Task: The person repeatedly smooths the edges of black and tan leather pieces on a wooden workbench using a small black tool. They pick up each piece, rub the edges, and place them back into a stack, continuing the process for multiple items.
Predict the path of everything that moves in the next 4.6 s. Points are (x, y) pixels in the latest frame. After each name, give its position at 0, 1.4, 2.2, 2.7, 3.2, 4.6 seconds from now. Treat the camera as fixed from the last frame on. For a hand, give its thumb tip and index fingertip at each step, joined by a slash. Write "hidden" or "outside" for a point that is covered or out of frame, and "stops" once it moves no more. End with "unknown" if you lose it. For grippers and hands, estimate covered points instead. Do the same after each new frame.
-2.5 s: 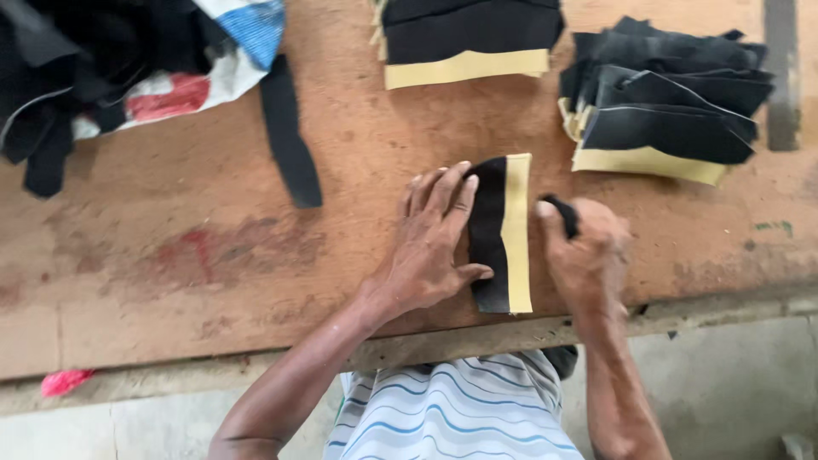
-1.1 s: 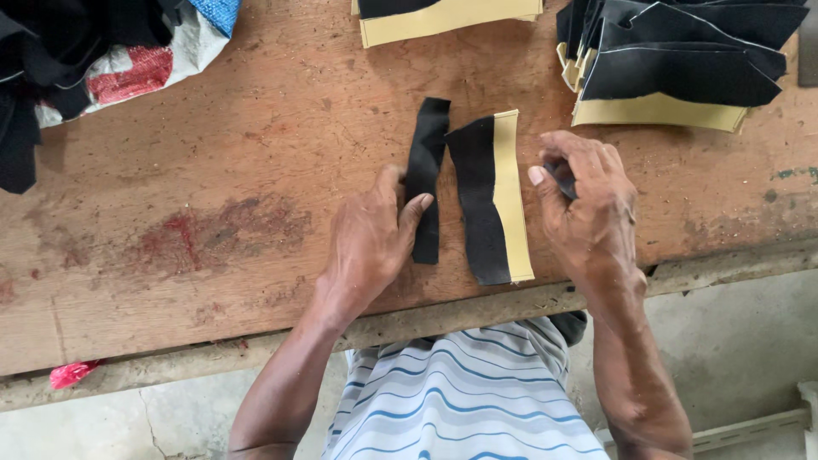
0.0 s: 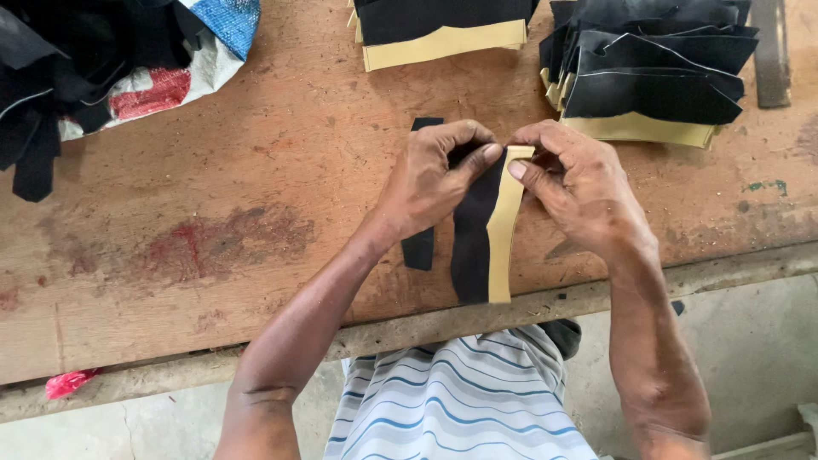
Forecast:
tan leather strip: (501, 225) (516, 194) (553, 280) (487, 213) (517, 203) (509, 193)
black leather strip with flared end: (472, 227) (489, 179) (239, 206) (234, 213) stops
black leather strip: (419, 240) (419, 240) (419, 240) (415, 178) (467, 181) (462, 184)
left hand: (500, 150)/(497, 152) (507, 81)/(511, 96) (204, 121)/(195, 121) (431, 196)/(402, 167) (467, 192)/(471, 165) (475, 201)/(480, 173)
right hand: (514, 167)/(514, 146) (513, 153)/(557, 80) (545, 235)/(555, 207) (484, 214)/(508, 151) (517, 199)/(520, 167) (506, 195)/(511, 179)

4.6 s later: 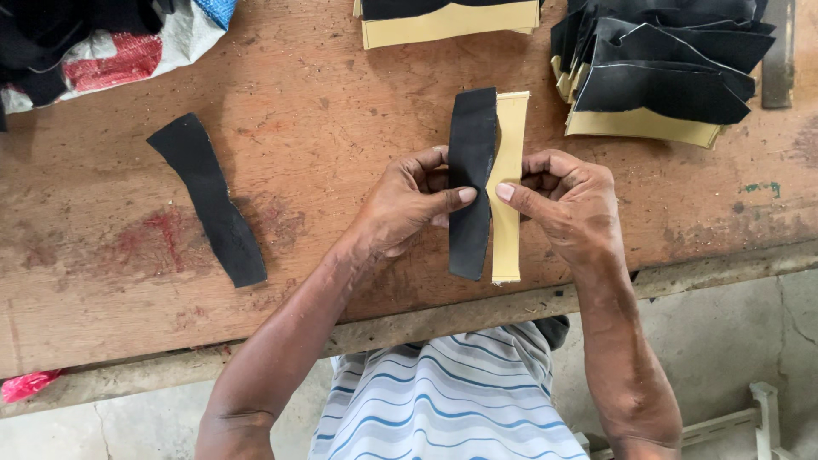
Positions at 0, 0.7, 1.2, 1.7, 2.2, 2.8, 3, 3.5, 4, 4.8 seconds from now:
tan leather strip: (506, 187) (505, 194) (499, 202) (502, 208) (492, 202) (495, 212) (495, 216) (495, 217) (499, 208) (493, 217)
black leather strip: (470, 183) (469, 186) (465, 183) (471, 187) (467, 184) (468, 191) (466, 193) (461, 197) (460, 202) (452, 210)
right hand: (503, 189)/(508, 172) (501, 190)/(504, 174) (497, 185)/(501, 171) (496, 192)/(499, 184) (490, 184)/(487, 170) (499, 180)/(502, 169) (500, 182)/(503, 173) (501, 182)/(501, 174) (511, 160)/(511, 156) (497, 176)/(500, 163)

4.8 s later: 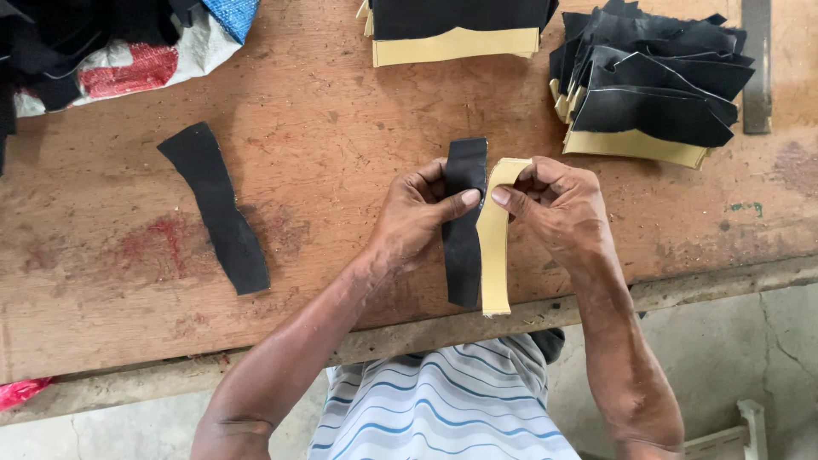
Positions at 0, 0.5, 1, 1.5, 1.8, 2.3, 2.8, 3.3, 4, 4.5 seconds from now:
left hand: (476, 197)/(476, 172) (474, 197)/(474, 176) (478, 199)/(475, 171) (477, 198)/(474, 172) (474, 188)/(473, 163) (472, 190)/(470, 167) (465, 184)/(466, 165) (468, 185)/(469, 166) (471, 182)/(476, 169) (470, 172)/(480, 170)
right hand: (497, 192)/(499, 179) (495, 194)/(500, 186) (503, 191)/(505, 178) (494, 195)/(498, 186) (497, 188)/(504, 176) (491, 187)/(496, 178) (490, 182)/(491, 172) (491, 183)/(493, 174) (492, 177)/(492, 171) (495, 173)/(498, 174)

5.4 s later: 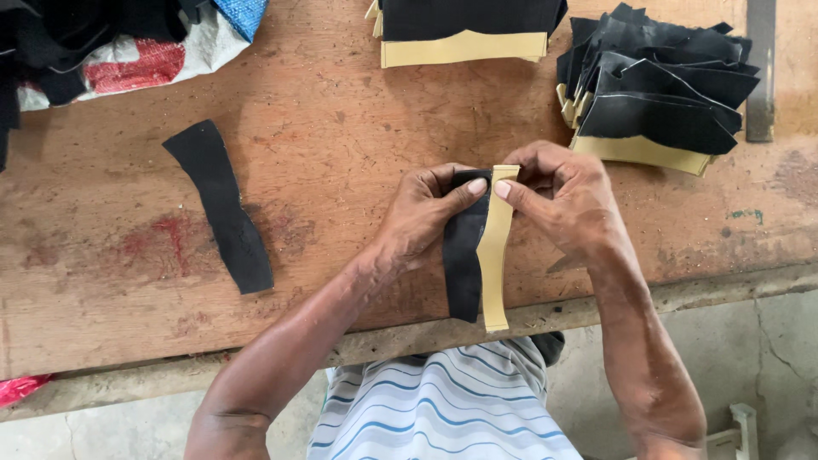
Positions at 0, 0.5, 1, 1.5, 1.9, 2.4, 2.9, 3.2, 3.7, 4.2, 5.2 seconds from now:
tan leather strip: (491, 248) (488, 254) (484, 254) (475, 253) (482, 253) (483, 254) (471, 258) (478, 258) (522, 188) (486, 206) (486, 213)
black leather strip: (463, 243) (460, 249) (456, 248) (445, 253) (453, 247) (454, 251) (441, 265) (448, 255) (511, 225) (518, 217) (521, 218)
left hand: (481, 184)/(488, 179) (476, 180)/(485, 179) (479, 181)/(487, 180) (479, 190)/(484, 183) (475, 184)/(482, 180) (476, 193)/(483, 187) (473, 196)/(478, 183) (473, 205)/(483, 188) (438, 167)/(426, 150) (487, 212)/(488, 176) (498, 194)/(501, 173)
right hand: (499, 186)/(505, 179) (499, 184)/(502, 174) (499, 188)/(505, 180) (495, 188)/(494, 182) (497, 177)/(497, 171) (494, 185)/(493, 180) (491, 185)/(488, 180) (501, 187)/(496, 184) (610, 164)/(572, 146) (528, 201)/(526, 183) (517, 197)/(514, 175)

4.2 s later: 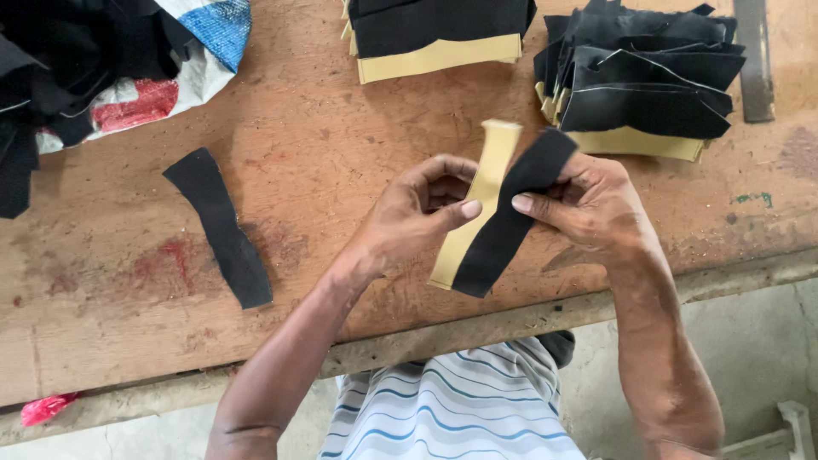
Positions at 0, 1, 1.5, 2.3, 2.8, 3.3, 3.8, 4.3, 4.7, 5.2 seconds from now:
tan leather strip: (477, 208) (480, 216) (481, 218) (478, 233) (477, 240) (473, 246) (474, 246) (474, 244) (463, 247) (463, 249)
black leather strip: (510, 217) (515, 218) (514, 220) (511, 234) (511, 243) (508, 248) (507, 250) (506, 247) (496, 250) (495, 253)
left hand: (476, 214)/(477, 179) (489, 196)/(492, 174) (488, 197)/(489, 171) (494, 196)/(490, 169) (485, 179)/(496, 174) (487, 203)/(488, 180) (483, 202)/(486, 178) (486, 213)/(488, 187) (481, 210)/(486, 180) (482, 205)/(481, 177)
right hand: (519, 201)/(517, 183) (509, 197)/(505, 175) (509, 198)/(508, 174) (508, 194)/(507, 172) (511, 195)/(516, 184) (508, 195)/(512, 183) (506, 201)/(512, 184) (508, 198)/(512, 180) (498, 203)/(503, 190) (495, 202)/(499, 184)

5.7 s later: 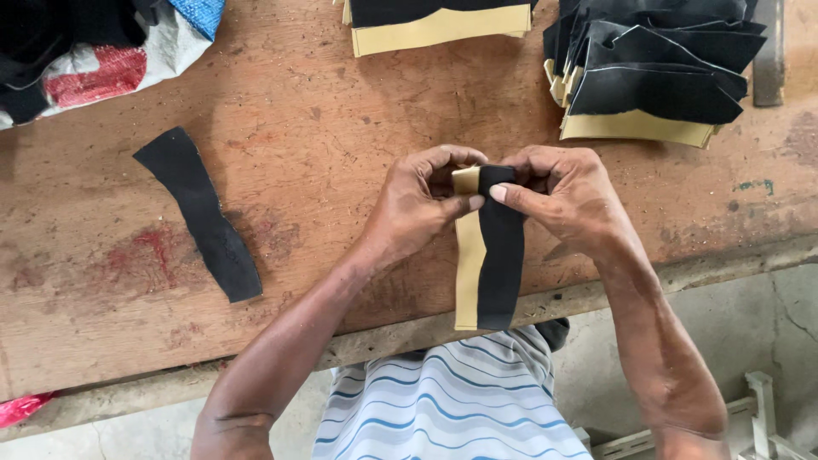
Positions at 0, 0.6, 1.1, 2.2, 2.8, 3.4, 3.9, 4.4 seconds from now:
black leather strip: (504, 249) (497, 243) (493, 248) (512, 257) (503, 250) (500, 250) (492, 253) (492, 261)
left hand: (480, 203)/(483, 163) (470, 178)/(471, 149) (472, 191)/(474, 165) (478, 191)/(479, 173) (475, 183)/(479, 172) (471, 179)/(478, 173) (469, 175)/(474, 174) (471, 184)/(475, 184)
right hand: (497, 191)/(495, 178) (497, 179)/(501, 164) (492, 188)/(490, 173) (488, 178)/(488, 170) (490, 172)/(492, 162) (488, 177)/(488, 170) (486, 182)/(485, 172) (480, 181)/(481, 174)

